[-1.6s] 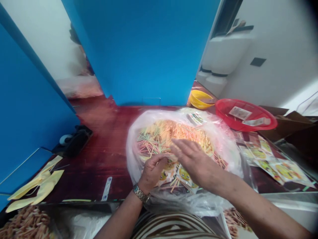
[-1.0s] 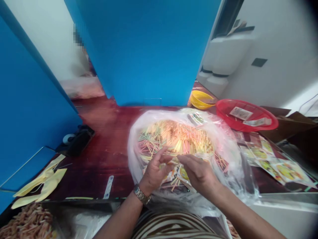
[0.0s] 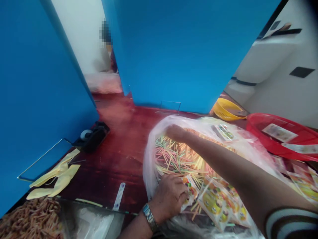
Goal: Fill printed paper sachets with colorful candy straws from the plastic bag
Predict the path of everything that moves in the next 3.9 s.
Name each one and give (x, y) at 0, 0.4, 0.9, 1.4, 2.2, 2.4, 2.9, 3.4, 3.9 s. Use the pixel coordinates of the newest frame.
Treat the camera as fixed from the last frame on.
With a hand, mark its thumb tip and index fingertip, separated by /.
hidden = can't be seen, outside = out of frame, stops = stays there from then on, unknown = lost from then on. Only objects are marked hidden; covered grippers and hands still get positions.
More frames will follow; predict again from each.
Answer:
printed paper sachet: (188, 191) (188, 191) (188, 191) (188, 191) (188, 194) (188, 188) (200, 194) (206, 196) (215, 200)
bunch of candy straws: hidden (183, 149) (181, 163) (185, 167) (192, 174) (202, 172) (201, 174) hidden hidden
left hand: (189, 195)/(188, 198) (187, 157)/(190, 157) (177, 149)/(179, 157) (200, 179)/(198, 160) (183, 174)/(181, 176) (188, 174)/(185, 178) (194, 178)/(196, 176) (190, 181)/(196, 175) (193, 190)/(191, 182)
right hand: (170, 135)/(171, 138) (185, 158)/(185, 164) (194, 169)/(187, 161) (190, 169)/(188, 175) (198, 179)/(201, 189) (215, 171)/(214, 174) (212, 179)/(204, 182) (226, 187)/(219, 168) (220, 180)/(214, 176)

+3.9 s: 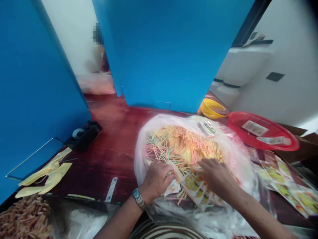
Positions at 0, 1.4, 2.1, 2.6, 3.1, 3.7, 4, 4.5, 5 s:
printed paper sachet: (172, 182) (172, 182) (172, 182) (174, 177) (168, 175) (172, 173) (171, 177) (165, 178) (165, 178)
bunch of candy straws: hidden (158, 145) (163, 154) (179, 161) (176, 161) (180, 160) (183, 159) (178, 163) (182, 163)
left hand: (177, 177)/(177, 172) (158, 137)/(163, 141) (179, 159)/(172, 163) (171, 172)/(166, 166) (169, 163)/(168, 167) (171, 164)/(173, 167) (171, 166)/(174, 164) (168, 168)/(165, 172) (168, 170)/(166, 172)
right hand: (201, 168)/(197, 166) (176, 160)/(174, 157) (171, 158)/(167, 157) (192, 168)/(189, 173) (184, 162)/(183, 169) (192, 163)/(185, 162) (196, 161)/(188, 160) (187, 166)/(184, 171) (195, 166)/(190, 167)

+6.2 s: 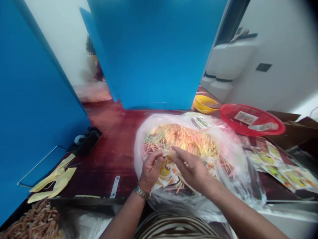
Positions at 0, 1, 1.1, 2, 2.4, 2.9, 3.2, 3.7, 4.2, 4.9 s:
printed paper sachet: (166, 168) (192, 176) stops
bunch of candy straws: hidden hidden (153, 131) (166, 142) (160, 148) (158, 149) (162, 151) (168, 153) (174, 156) (174, 153)
left hand: (161, 159)/(162, 153) (173, 179)/(173, 173) (173, 180)/(172, 174) (168, 144)/(170, 143) (160, 143)/(164, 145) (167, 147)/(167, 147) (173, 154)/(169, 158) (176, 153)/(173, 153) (170, 164)/(167, 167) (171, 158)/(172, 162)
right hand: (179, 159)/(173, 147) (156, 134)/(156, 133) (154, 130)/(153, 129) (166, 150)/(169, 152) (165, 159)/(166, 163) (164, 153)/(160, 154) (167, 153)/(164, 153) (170, 149)/(169, 154) (180, 158)/(181, 164) (185, 156)/(177, 158)

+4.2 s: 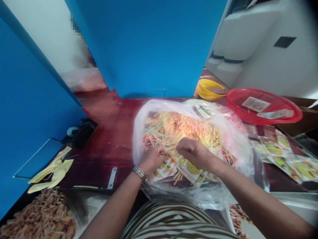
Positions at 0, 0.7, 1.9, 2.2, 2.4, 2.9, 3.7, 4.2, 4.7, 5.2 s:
printed paper sachet: (165, 165) (165, 162) (192, 166) stops
bunch of candy straws: hidden hidden hidden hidden hidden hidden (152, 128) (155, 130) (146, 134) hidden
left hand: (167, 156)/(165, 159) (167, 152)/(169, 155) (167, 174)/(168, 166) (167, 174)/(166, 167) (166, 174)/(167, 166) (167, 175)/(168, 167) (167, 175)/(167, 166) (160, 128)/(163, 130) (154, 131)/(158, 137) (168, 150)/(164, 153)
right hand: (178, 151)/(178, 157) (182, 150)/(173, 152) (151, 142)/(156, 137) (156, 137)/(155, 136) (151, 139)/(147, 132) (153, 137)/(150, 134) (158, 134)/(157, 136) (155, 145)/(156, 145) (155, 139)/(154, 142) (160, 142)/(158, 143)

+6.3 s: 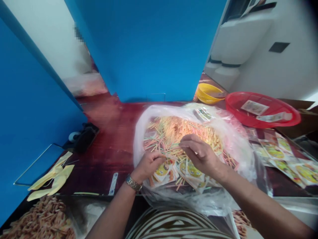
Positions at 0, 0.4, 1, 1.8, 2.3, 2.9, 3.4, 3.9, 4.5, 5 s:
printed paper sachet: (163, 170) (165, 171) (174, 166) (191, 171) (188, 168) (188, 168) (188, 168) (188, 168) hidden hidden
bunch of candy straws: (175, 147) (170, 157) hidden hidden hidden hidden hidden hidden hidden hidden
bunch of candy straws: hidden hidden hidden hidden hidden hidden (153, 127) (157, 137) (157, 144) (165, 148)
left hand: (166, 158)/(167, 162) (167, 161)/(169, 163) (173, 165)/(175, 152) (172, 177)/(170, 173) (171, 176)/(169, 174) (170, 178)/(169, 173) (171, 179)/(170, 173) (164, 135)/(168, 136) (159, 136)/(166, 141) (173, 156)/(169, 155)
right hand: (187, 148)/(178, 148) (178, 167)/(170, 167) (184, 164)/(175, 153) (188, 160)/(189, 162) (150, 130)/(152, 128) (156, 126)/(153, 126) (156, 124)/(153, 126) (158, 150)/(160, 148) (161, 149)/(158, 154) (166, 149)/(167, 155)

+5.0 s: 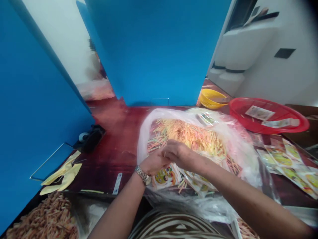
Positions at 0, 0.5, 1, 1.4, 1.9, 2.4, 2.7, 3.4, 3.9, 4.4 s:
printed paper sachet: (165, 177) (169, 175) (167, 175) (166, 173) (165, 174) (166, 171) (172, 174) (190, 168) (205, 178) (208, 185)
stack of printed sachets: (204, 178) (204, 178) (204, 178) (204, 178) (204, 178) (204, 178) (204, 178) (207, 170) (204, 167) (204, 174)
bunch of candy straws: (167, 150) (175, 155) (169, 161) (173, 154) (175, 161) (172, 157) hidden hidden hidden hidden
left hand: (175, 158)/(171, 158) (168, 166)/(165, 166) (166, 164)/(164, 166) (169, 162)/(169, 166) (169, 167)/(169, 165) (167, 164)/(171, 166) (171, 167)/(175, 166) (189, 165)/(188, 162) (201, 172)/(193, 156) (205, 180)/(199, 158)
right hand: (168, 151)/(169, 157) (183, 158)/(182, 164) (175, 169)/(173, 172) (185, 158)/(178, 157) (184, 168)/(179, 172) (187, 166)/(177, 161) (183, 173)/(173, 165) (221, 166)/(219, 155) (216, 168)/(217, 162) (214, 171)/(214, 172)

